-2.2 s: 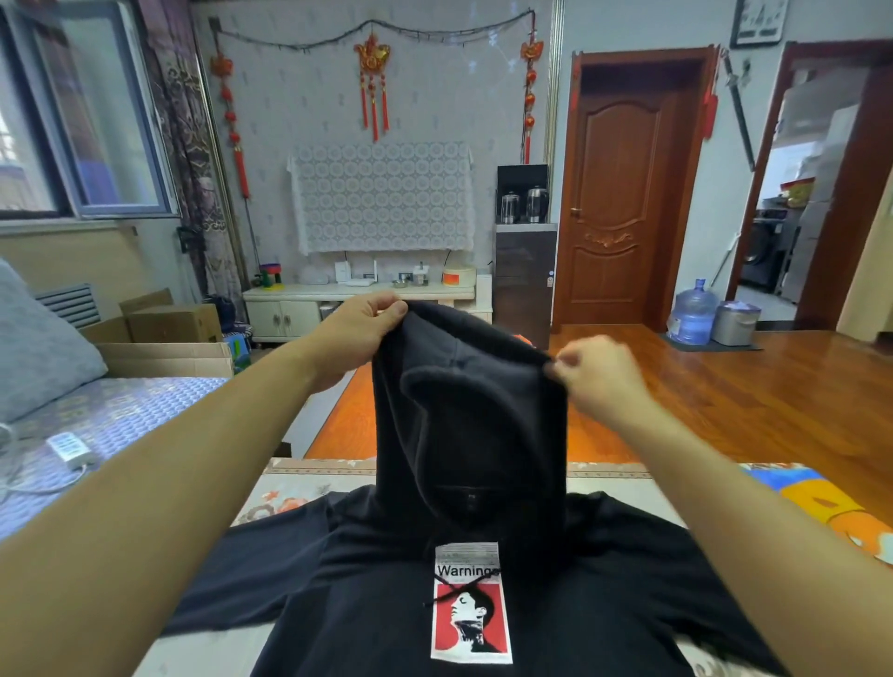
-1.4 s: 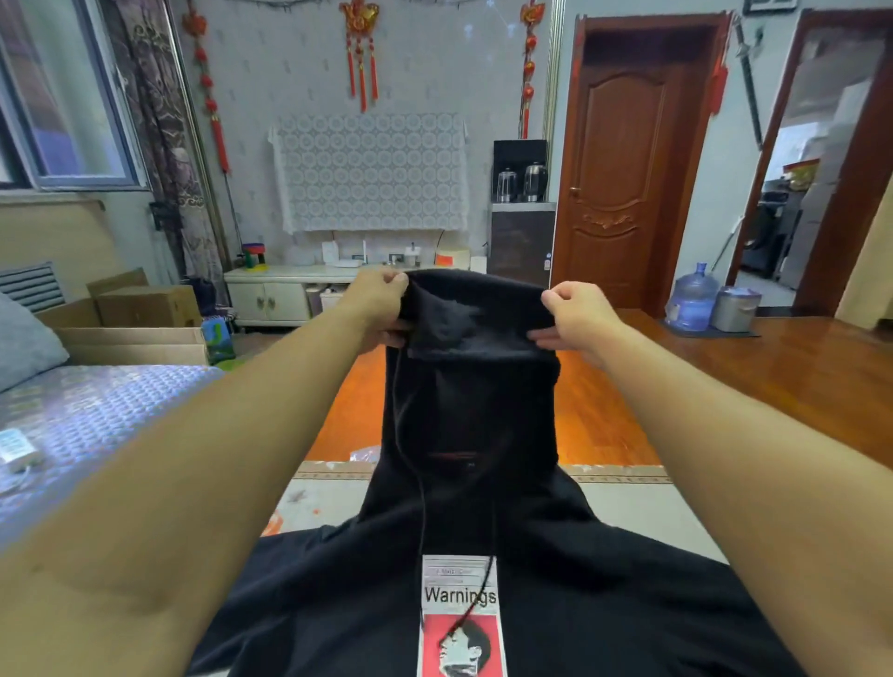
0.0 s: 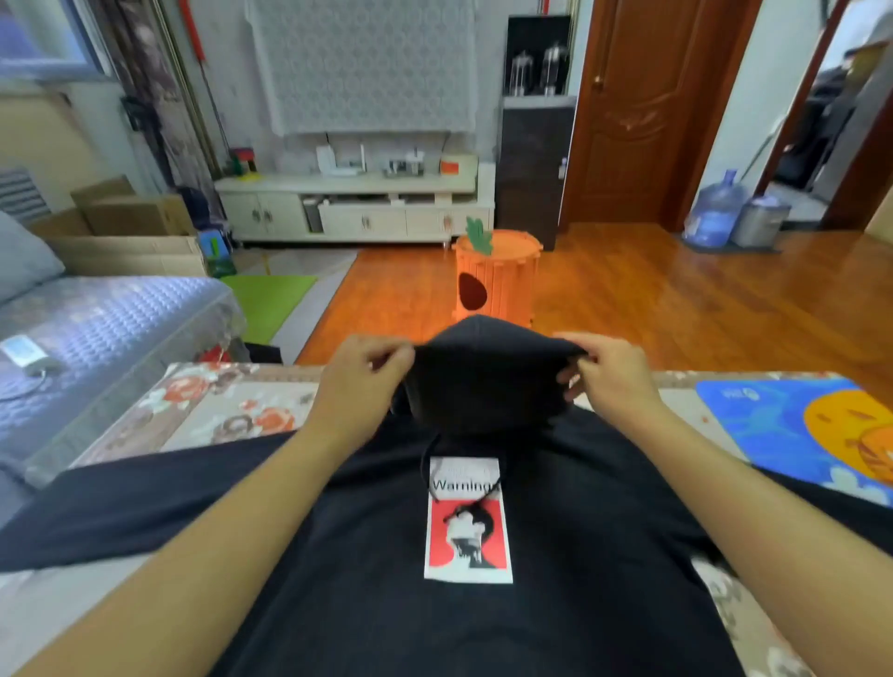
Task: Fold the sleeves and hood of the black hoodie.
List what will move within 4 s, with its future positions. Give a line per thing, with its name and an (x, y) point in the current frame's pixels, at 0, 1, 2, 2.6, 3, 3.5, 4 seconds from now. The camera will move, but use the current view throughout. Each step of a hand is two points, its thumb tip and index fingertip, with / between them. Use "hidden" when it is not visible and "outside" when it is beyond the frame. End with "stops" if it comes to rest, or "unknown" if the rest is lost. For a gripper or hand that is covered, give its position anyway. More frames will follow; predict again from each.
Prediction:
black hoodie: (472, 544) (478, 583) (480, 594) (461, 578) stops
left hand: (408, 356)/(414, 376) (351, 518)/(360, 497) (382, 524)/(360, 489) (316, 445)/(323, 438) (209, 439)/(205, 431) (307, 426)/(306, 411) (456, 449)/(453, 426)
right hand: (590, 374)/(551, 346) (584, 533)/(583, 523) (552, 554)/(573, 536) (470, 473)/(483, 468) (388, 408)/(398, 385) (387, 429)/(407, 405) (631, 429)/(635, 414)

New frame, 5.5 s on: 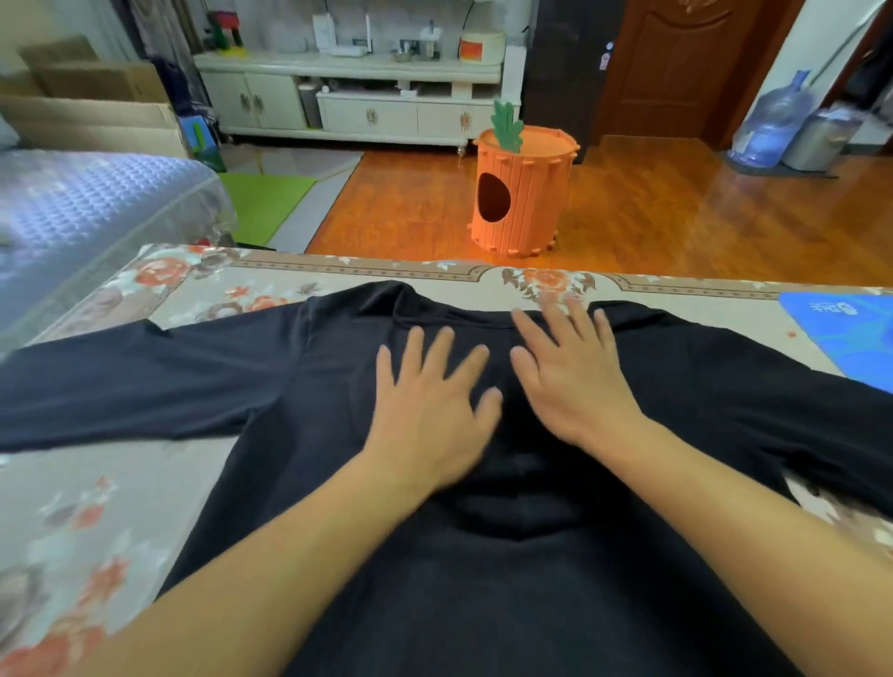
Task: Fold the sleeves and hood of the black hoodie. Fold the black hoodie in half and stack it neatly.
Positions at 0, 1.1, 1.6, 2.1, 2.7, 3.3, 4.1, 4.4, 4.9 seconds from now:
black hoodie: (495, 510) hidden (474, 444) (429, 520) (469, 500) (478, 515) (488, 498) stops
right hand: (519, 346)/(522, 305) (247, 422)/(257, 382) (245, 423)/(251, 383) (433, 120)/(399, 171) (607, 396)/(605, 387) (673, 487)/(666, 476) (474, 458)/(473, 398) (490, 473)/(490, 404) (486, 472)/(486, 410)

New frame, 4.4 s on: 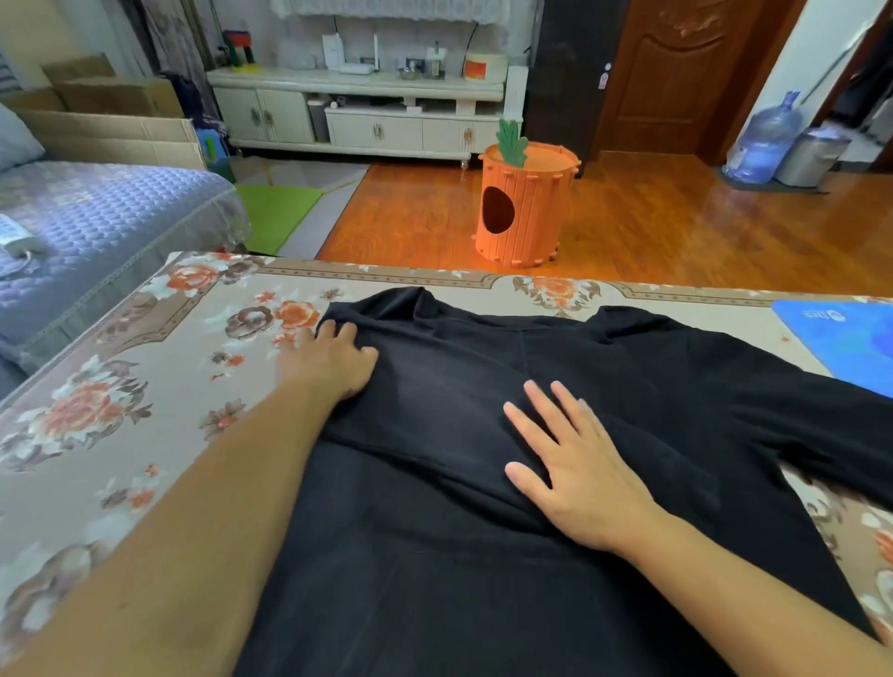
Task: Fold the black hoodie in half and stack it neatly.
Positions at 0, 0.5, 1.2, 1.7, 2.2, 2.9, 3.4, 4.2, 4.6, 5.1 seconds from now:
black hoodie: (509, 489) (509, 489) (509, 489) (509, 489) (537, 477) (513, 505) (523, 512) (514, 508) (513, 513) (530, 523)
left hand: (365, 347)/(349, 327) (442, 337)/(428, 300) (857, 521)/(817, 445) (778, 487)/(767, 445) (785, 490)/(777, 471) (395, 354)/(427, 377) (385, 412)/(377, 405) (347, 444)/(354, 484) (345, 445)/(352, 484) (417, 444)/(401, 416)
right hand: (513, 459)/(510, 398) (508, 459)/(505, 404) outside outside outside (592, 490)/(557, 418) (772, 429)/(755, 403) (702, 345)/(686, 341) (657, 327)/(661, 301) (609, 378)/(609, 338)

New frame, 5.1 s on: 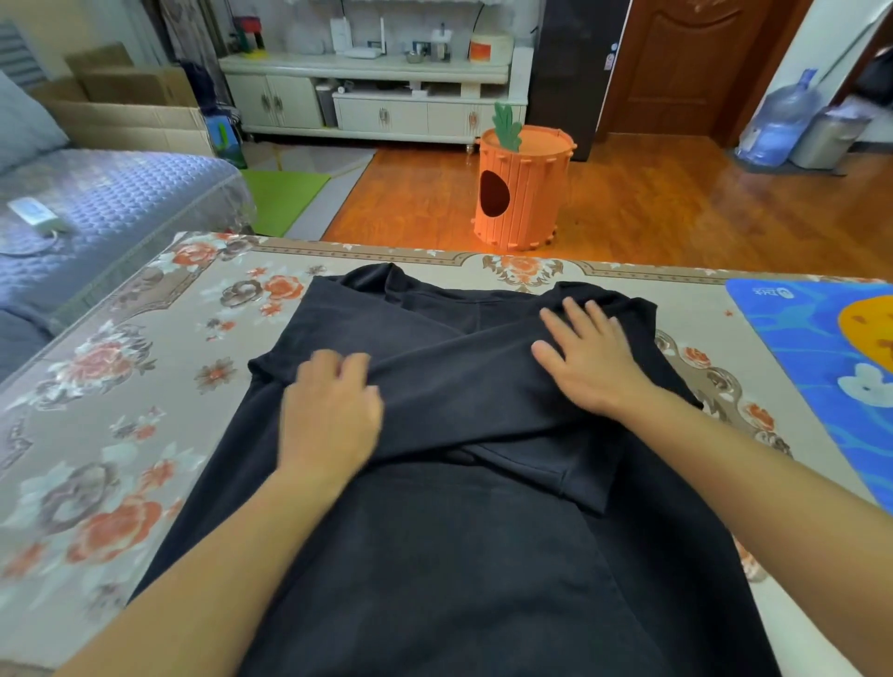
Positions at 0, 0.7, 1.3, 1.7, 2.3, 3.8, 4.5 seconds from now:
left hand: (366, 392)/(356, 369) (374, 463)/(398, 447) (419, 412)/(414, 396) (399, 371)/(382, 390) (483, 418)/(470, 374) (491, 498)/(493, 431) (440, 521)/(453, 458)
right hand: (539, 341)/(547, 308) (652, 404)/(614, 356) (663, 355)/(625, 338) (627, 309)/(625, 303) (580, 346)/(589, 323) (519, 427)/(518, 382) (536, 545)/(507, 486)

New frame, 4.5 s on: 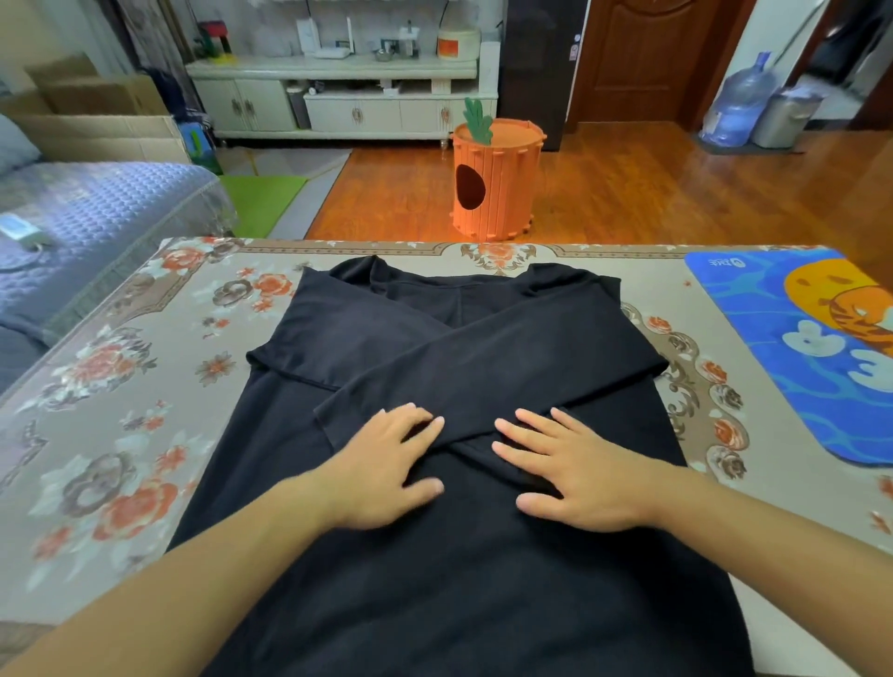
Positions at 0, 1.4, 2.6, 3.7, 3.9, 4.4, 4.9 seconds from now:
black hoodie: (453, 447) (524, 449) (551, 445) (555, 464) (544, 431) (541, 444) (541, 444)
left hand: (434, 478)/(442, 425) (475, 342)/(463, 312) (465, 650)/(505, 620) (293, 535)/(328, 548) (331, 481)/(338, 459) (617, 518)/(602, 454) (620, 517)/(605, 452)
right hand: (518, 489)/(492, 444) (684, 336)/(708, 323) outside/(657, 575) (826, 498)/(744, 477) (733, 462)/(710, 445) (705, 490)/(689, 453) (768, 456)/(771, 423)

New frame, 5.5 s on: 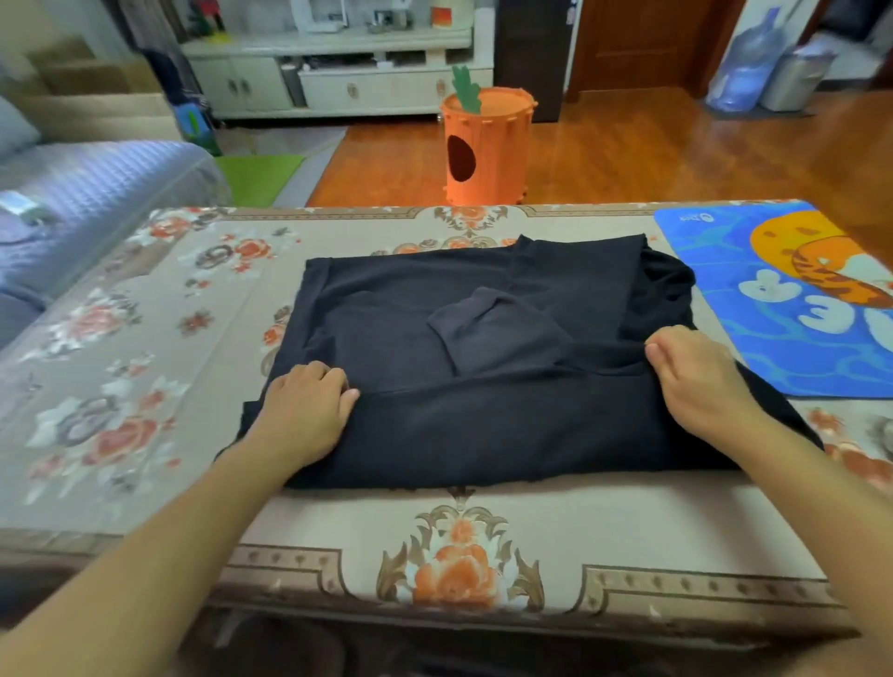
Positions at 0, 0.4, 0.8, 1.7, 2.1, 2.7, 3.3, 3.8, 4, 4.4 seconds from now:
black hoodie: (488, 370) (495, 367) (483, 362) (479, 368) (473, 357) (484, 389) (479, 393) (479, 393) (479, 393) (487, 396)
left hand: (345, 389)/(333, 395) (334, 379)/(330, 379) (433, 426)/(432, 380) (394, 260)/(388, 249) (380, 244)/(364, 245) (293, 345)/(303, 334) (590, 355)/(588, 315) (600, 384)/(596, 335) stops
right hand: (652, 343)/(650, 359) (639, 367)/(646, 357) (570, 393)/(569, 350) (553, 246)/(551, 240) (569, 241)/(580, 236) (652, 338)/(631, 323) (687, 369)/(634, 356) (667, 315)/(691, 300) (732, 295)/(761, 295) (735, 277)/(727, 274)

